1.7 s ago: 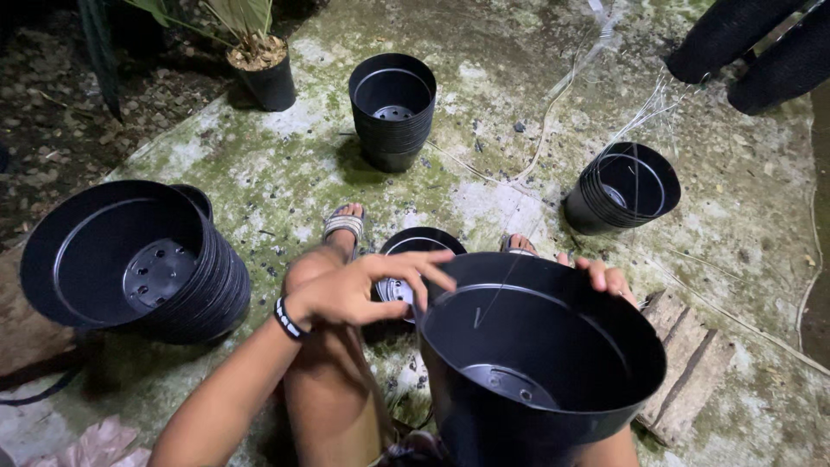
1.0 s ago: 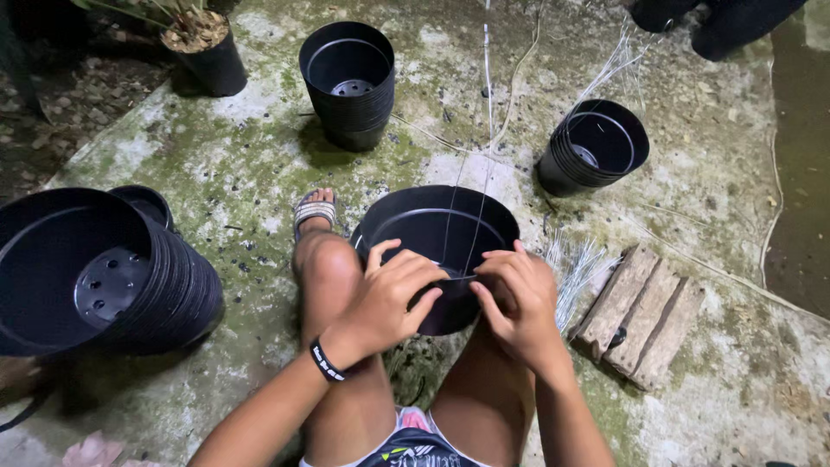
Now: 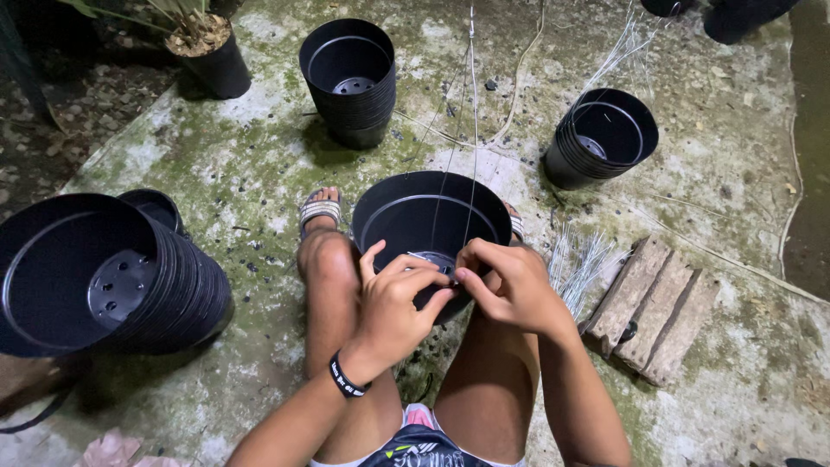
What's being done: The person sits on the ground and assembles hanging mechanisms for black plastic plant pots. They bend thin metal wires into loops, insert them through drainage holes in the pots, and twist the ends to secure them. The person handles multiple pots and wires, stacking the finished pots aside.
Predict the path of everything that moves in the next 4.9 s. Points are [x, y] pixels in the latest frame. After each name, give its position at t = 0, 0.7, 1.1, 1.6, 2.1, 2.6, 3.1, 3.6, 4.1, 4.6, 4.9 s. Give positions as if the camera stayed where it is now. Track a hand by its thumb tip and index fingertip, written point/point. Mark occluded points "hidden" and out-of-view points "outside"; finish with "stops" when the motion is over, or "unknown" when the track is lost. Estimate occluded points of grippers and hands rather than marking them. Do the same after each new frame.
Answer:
black plastic plant pot: [431, 233] [432, 231] [434, 230] [432, 227] [425, 227] [419, 225] [417, 225] [424, 228] [457, 283] [428, 299] [435, 285]
thin metal wire hanger: [473, 114] [477, 110] [478, 110] [480, 111] [442, 115] [436, 110] [419, 108] [432, 108] [481, 100] [425, 166] [401, 140]
left hand: [449, 293]/[443, 284] [451, 293]/[450, 290] [440, 303]/[454, 289] [464, 278]/[452, 276] [448, 290]/[440, 291] [451, 292]/[441, 293] [447, 282]/[436, 284] [445, 283]/[434, 285] [400, 213]/[403, 197] [422, 110]/[432, 142] [398, 82]/[407, 111]
right hand: [458, 274]/[463, 267] [458, 272]/[464, 266] [455, 274]/[464, 268] [465, 281]/[465, 274] [457, 305]/[457, 299] [455, 312]/[455, 308] [457, 306]/[447, 298] [456, 312]/[453, 291] [480, 343]/[465, 314] [439, 363]/[420, 343] [436, 354]/[418, 341]

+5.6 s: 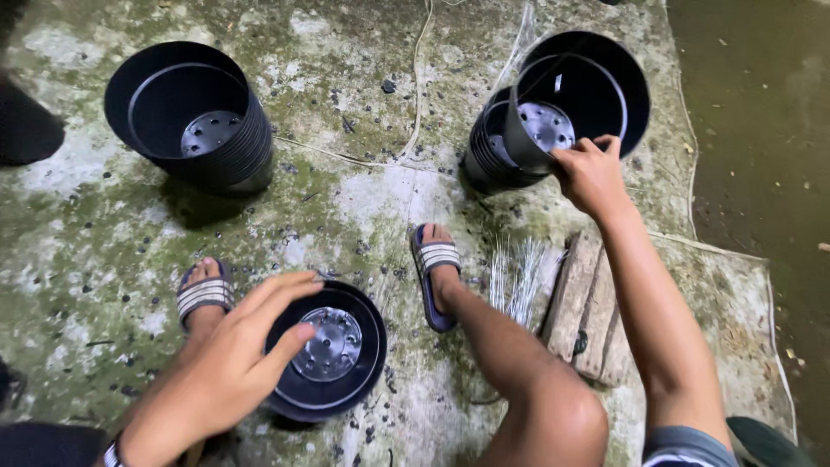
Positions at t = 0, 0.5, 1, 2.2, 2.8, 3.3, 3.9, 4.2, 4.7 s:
black plastic plant pot: [575, 104] [551, 105] [535, 117] stops
thin metal wire hanger: hidden hidden hidden [523, 284] [534, 283] [459, 328] [225, 145] [248, 170] [239, 184]
left hand: [311, 330]/[315, 288] [298, 345]/[305, 305] [288, 330]/[290, 289] [294, 333]/[296, 294] [301, 325]/[305, 286] [336, 297]/[346, 270] [306, 243]/[315, 230] [320, 230]/[325, 234] [266, 160]/[275, 166]
right hand: [553, 168]/[550, 158] [523, 140]/[523, 137] [508, 237]/[520, 216] [493, 319]/[496, 323] [541, 313]/[535, 323] [464, 358]/[443, 367] [311, 305]/[323, 306] [317, 331]/[334, 333] [301, 337]/[317, 326]

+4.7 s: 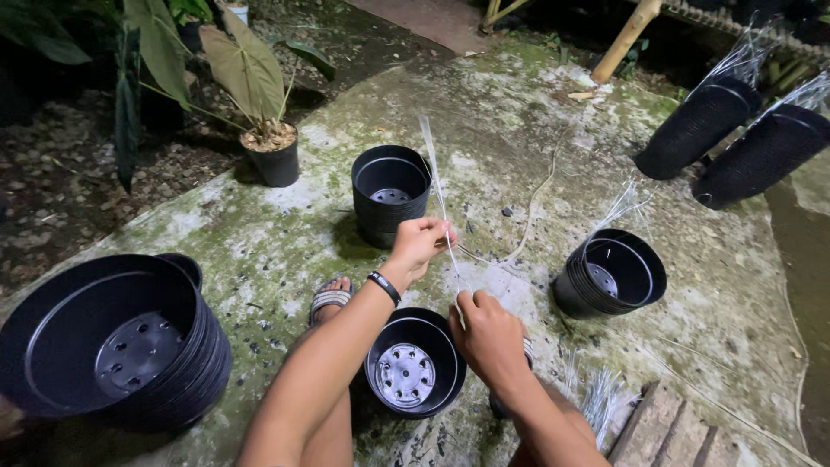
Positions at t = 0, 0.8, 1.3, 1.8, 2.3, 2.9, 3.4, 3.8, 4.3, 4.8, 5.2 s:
thin metal wire hanger: [444, 221] [423, 245] [417, 262] [391, 231] [442, 255] [422, 262] [422, 267] [414, 265] [406, 269] [408, 274] [482, 254]
left hand: [447, 221]/[449, 227] [409, 199]/[412, 201] [396, 198]/[399, 199] [382, 183]/[385, 186] [472, 261]/[469, 256] [485, 277]/[485, 271] [483, 277]/[480, 271] [484, 276]/[479, 270] [480, 268]/[478, 263] [480, 258]/[478, 258] [471, 262]/[468, 251]
right hand: [451, 310]/[463, 307] [448, 348]/[459, 335] [448, 365]/[457, 360] [437, 424]/[428, 353] [502, 287]/[517, 253] [495, 280]/[499, 274] [491, 281]/[493, 272] [491, 279]/[492, 273] [485, 271]/[492, 275] [485, 260]/[491, 267] [508, 252]/[514, 260]

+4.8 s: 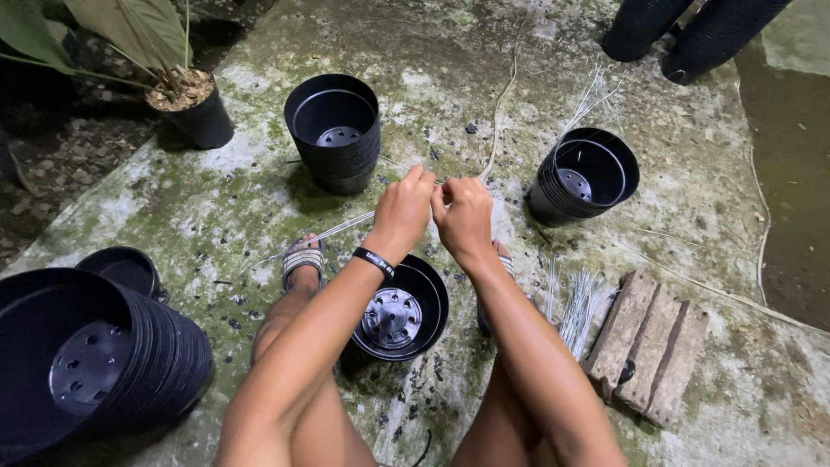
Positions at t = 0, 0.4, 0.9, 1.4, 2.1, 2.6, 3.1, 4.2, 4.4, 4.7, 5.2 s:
thin metal wire hanger: [357, 221] [434, 183] [450, 191] [431, 193] [437, 220] [444, 230] [441, 223] [438, 220] stops
left hand: [432, 188]/[430, 188] [423, 194]/[418, 182] [399, 184]/[396, 182] [409, 180]/[414, 171] [439, 226]/[441, 208] [438, 238]/[441, 239] [439, 234]/[436, 234] [432, 237]/[434, 232] [428, 233]/[421, 228] [433, 241]/[426, 238] [430, 239]/[423, 236]
right hand: [437, 189]/[445, 195] [462, 175]/[470, 182] [526, 211]/[531, 219] [470, 245]/[480, 247] [447, 220]/[444, 218] [462, 203]/[458, 204] [443, 225]/[443, 222] [446, 218]/[446, 214] [446, 222]/[445, 219] [440, 226]/[440, 224] [442, 227]/[444, 232]

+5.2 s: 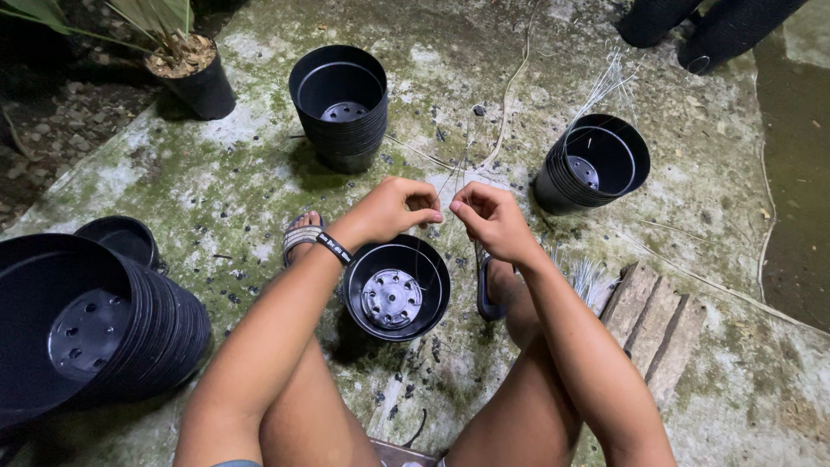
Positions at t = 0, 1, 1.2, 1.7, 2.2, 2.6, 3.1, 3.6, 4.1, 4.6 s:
thin metal wire hanger: [447, 197] [433, 204] [433, 198] [421, 175] [406, 167] [413, 154] [412, 154] [446, 199] [450, 207] [456, 201]
left hand: [440, 219]/[433, 215] [435, 182]/[434, 184] [427, 182]/[427, 187] [405, 154]/[410, 161] [358, 129]/[364, 139] [346, 119]/[354, 129] [350, 120]/[358, 129] [452, 186]/[455, 185] [455, 200]/[452, 196] [452, 202]/[454, 199]
right hand: [453, 207]/[455, 213] [446, 211]/[442, 216] [456, 205]/[454, 210] [460, 216]/[454, 217] [489, 225]/[490, 236] [505, 194]/[496, 202] [493, 201]/[492, 189] [442, 208]/[447, 180] [448, 215]/[449, 199] [458, 200]/[456, 197]

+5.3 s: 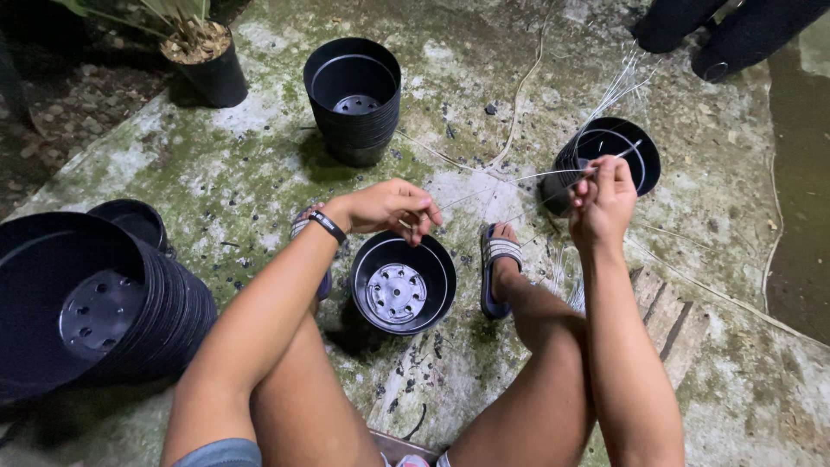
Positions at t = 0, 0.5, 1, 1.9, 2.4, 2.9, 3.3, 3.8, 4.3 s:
thin metal wire hanger: [532, 178] [544, 168] [536, 169] [557, 166] [584, 156] [591, 158] [646, 158] [647, 155] [650, 147]
black plastic plant pot: [402, 282] [402, 282] [402, 282] [402, 282] [398, 273] [403, 267] [461, 257] [456, 358] [463, 279]
left hand: [427, 201]/[434, 221] [432, 177]/[425, 199] [429, 179]/[419, 195] [411, 179]/[407, 199] [407, 327]/[404, 329] [414, 319]/[410, 322] [417, 308]/[428, 301] [394, 281]/[403, 281] [400, 201]/[409, 203]
right hand: [612, 158]/[600, 167] [623, 162]/[611, 169] [610, 163]/[603, 175] [619, 149]/[612, 164] [593, 147]/[590, 160] [606, 144]/[601, 157] [701, 168]/[686, 178] [690, 157]/[677, 164] [712, 169]/[689, 173]

